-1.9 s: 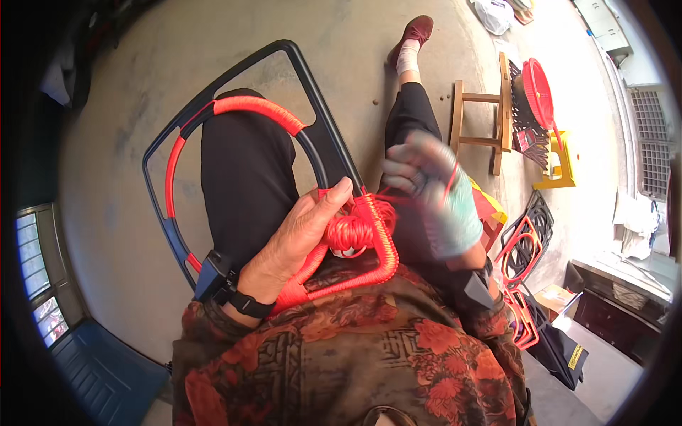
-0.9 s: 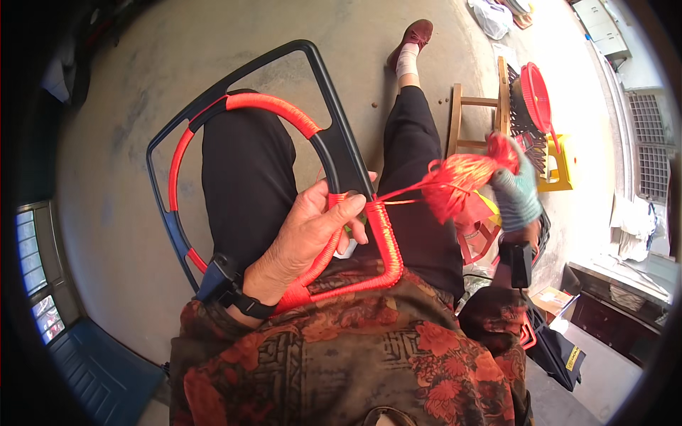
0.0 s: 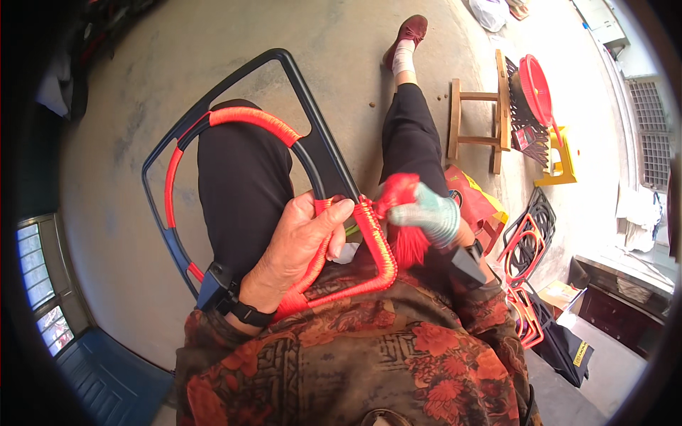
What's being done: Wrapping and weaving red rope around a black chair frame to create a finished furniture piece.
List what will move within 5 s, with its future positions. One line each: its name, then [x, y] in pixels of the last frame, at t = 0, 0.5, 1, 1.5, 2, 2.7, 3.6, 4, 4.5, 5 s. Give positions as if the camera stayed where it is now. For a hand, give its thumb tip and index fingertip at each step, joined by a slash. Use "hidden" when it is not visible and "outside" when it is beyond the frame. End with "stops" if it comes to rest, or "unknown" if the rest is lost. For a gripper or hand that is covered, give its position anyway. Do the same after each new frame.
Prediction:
black chair frame partly wrapped in red rope: [317, 154] [319, 157] [239, 164] [320, 175] [315, 162] [310, 154] [310, 153] [313, 153] [321, 158] [333, 174]
bundle of red rope: [403, 218] [413, 197] [538, 207] [356, 167] [336, 219] [493, 159] [408, 192] [429, 198] [441, 200] [407, 219]
left hand: [349, 201]/[349, 211] [351, 205]/[347, 216] [263, 215]/[269, 220] [306, 195]/[348, 193] [358, 264]/[355, 211] [346, 218]/[347, 190] [349, 209]/[342, 213] [353, 212]/[342, 210] [350, 205]/[348, 215] [358, 227]/[356, 234]
right hand: [389, 210]/[384, 208] [416, 154]/[399, 162] [548, 189]/[535, 188] [389, 226]/[369, 198] [363, 242]/[350, 211] [529, 173]/[519, 160] [368, 210]/[376, 195] [400, 209]/[409, 198] [421, 182]/[415, 176] [377, 239]/[378, 220]

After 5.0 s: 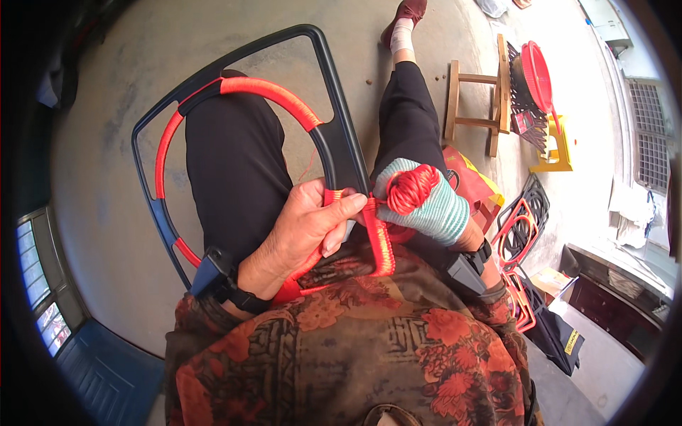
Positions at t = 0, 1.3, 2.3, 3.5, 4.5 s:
black chair frame partly wrapped in red rope: [336, 143] [321, 132] [313, 127] stops
bundle of red rope: [410, 192] [344, 217] [452, 168] [464, 165] [337, 202]
left hand: [361, 198]/[358, 205] [322, 158]/[361, 185] [332, 164]/[343, 166] [348, 185]/[348, 186] [344, 212]/[345, 177]
right hand: [379, 212]/[380, 193] [375, 183]/[389, 121] [468, 168]/[473, 158] [483, 138]/[464, 131] [367, 229]/[344, 206]

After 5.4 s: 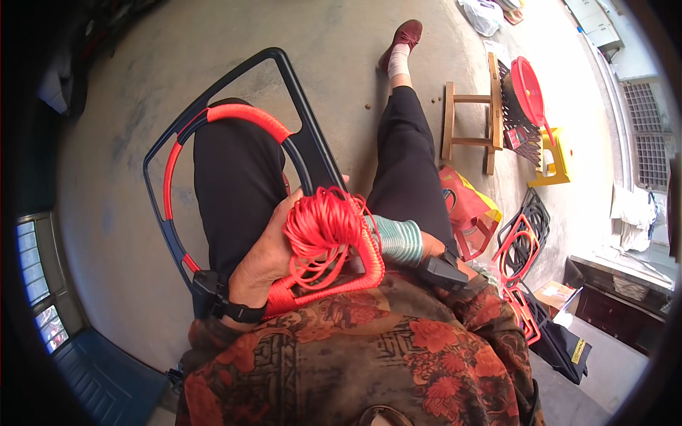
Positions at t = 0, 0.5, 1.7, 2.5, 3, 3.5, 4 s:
bundle of red rope: [324, 229] [413, 176] [404, 190] [485, 183] [544, 201] [332, 228] [330, 238]
left hand: [337, 258]/[334, 189] [343, 252]/[351, 185] [344, 195]/[341, 201] [342, 193]/[341, 204] [330, 174]/[344, 206] [307, 170]/[348, 190] [295, 164]/[331, 182]
right hand: [354, 250]/[334, 242] [457, 162]/[440, 153] [377, 200]/[387, 187] [516, 162]/[496, 151] [561, 199]/[546, 185] [350, 237]/[332, 193] [331, 246]/[328, 196]

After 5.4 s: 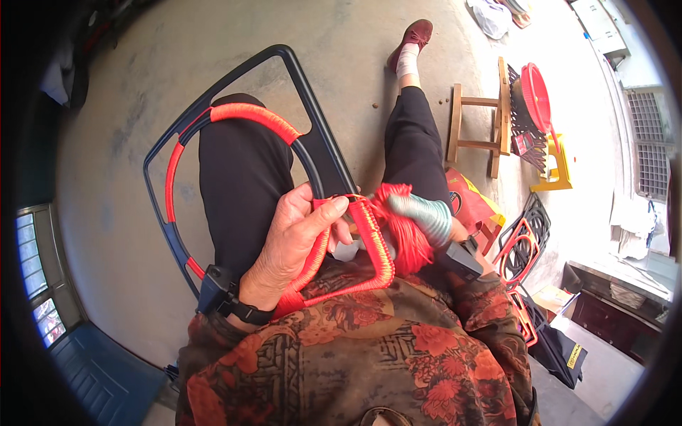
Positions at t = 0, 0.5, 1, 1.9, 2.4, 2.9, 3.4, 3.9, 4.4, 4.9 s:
bundle of red rope: [403, 226] [505, 187] [401, 196] [438, 174] [317, 172] [344, 232] [418, 172] [555, 177] [435, 186] [425, 195]
left hand: [343, 199]/[352, 196] [342, 195]/[350, 196] [344, 196]/[346, 202] [353, 207]/[352, 214] [305, 178]/[331, 153] [363, 255]/[359, 212] [365, 247]/[371, 196] [352, 208]/[350, 199] [353, 205]/[347, 201] [355, 203]/[350, 198]
right hand: [391, 199]/[365, 210] [493, 175]/[494, 168] [379, 204]/[368, 187] [423, 160]/[429, 149] [376, 195]/[357, 162] [368, 243]/[347, 216] [455, 171]/[447, 158] [576, 184]/[566, 167] [451, 170]/[429, 146] [441, 165]/[403, 151]

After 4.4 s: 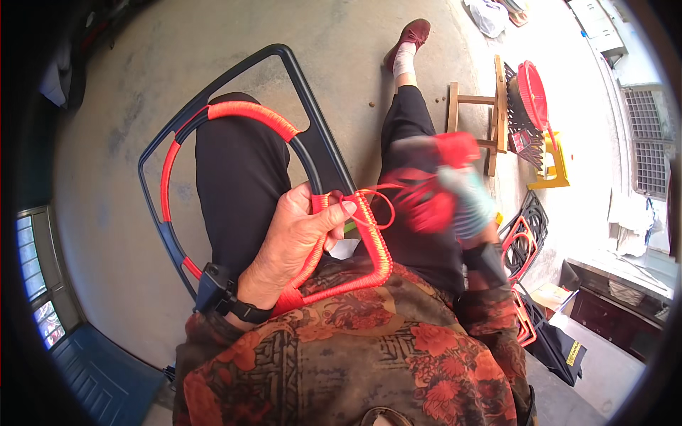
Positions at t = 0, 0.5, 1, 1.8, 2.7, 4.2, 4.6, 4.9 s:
bundle of red rope: [435, 185] [424, 195] [503, 183] [412, 206] [503, 201] [424, 240] [528, 158] [513, 175]
left hand: [352, 205]/[346, 200] [354, 202]/[349, 197] [356, 201]/[349, 196] [358, 205]/[352, 199] [310, 166]/[335, 176] [305, 162]/[339, 196] [301, 162]/[339, 206] [308, 165]/[351, 229]
right hand: [450, 170]/[429, 146] [440, 165]/[402, 151] [498, 174]/[496, 156] [370, 229]/[375, 216] [504, 214]/[491, 183] [421, 237]/[418, 215] [540, 152]/[538, 151] [516, 153]/[506, 150]

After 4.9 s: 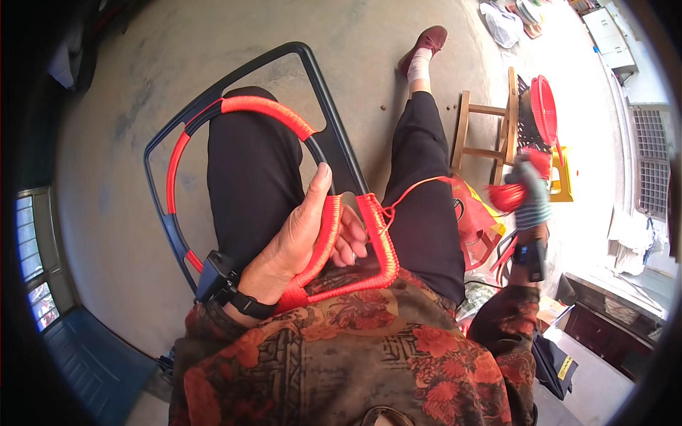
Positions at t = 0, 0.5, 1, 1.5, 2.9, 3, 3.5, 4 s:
bundle of red rope: [518, 185] [426, 201] [448, 193] [459, 151] [339, 218] [340, 221] [447, 138] [554, 187]
left hand: [317, 167]/[357, 232] [308, 165]/[342, 184] [339, 191]/[345, 189] [320, 176]/[336, 189] [359, 258]/[350, 197] [358, 258]/[348, 196] [361, 250]/[368, 191] [355, 205]/[356, 205]
right hand: [522, 163]/[512, 160] [443, 194]/[423, 183] [467, 157]/[460, 161] [443, 150]/[464, 130] [373, 240]/[356, 223] [373, 247]/[358, 218] [489, 161]/[475, 147] [577, 179]/[568, 160]

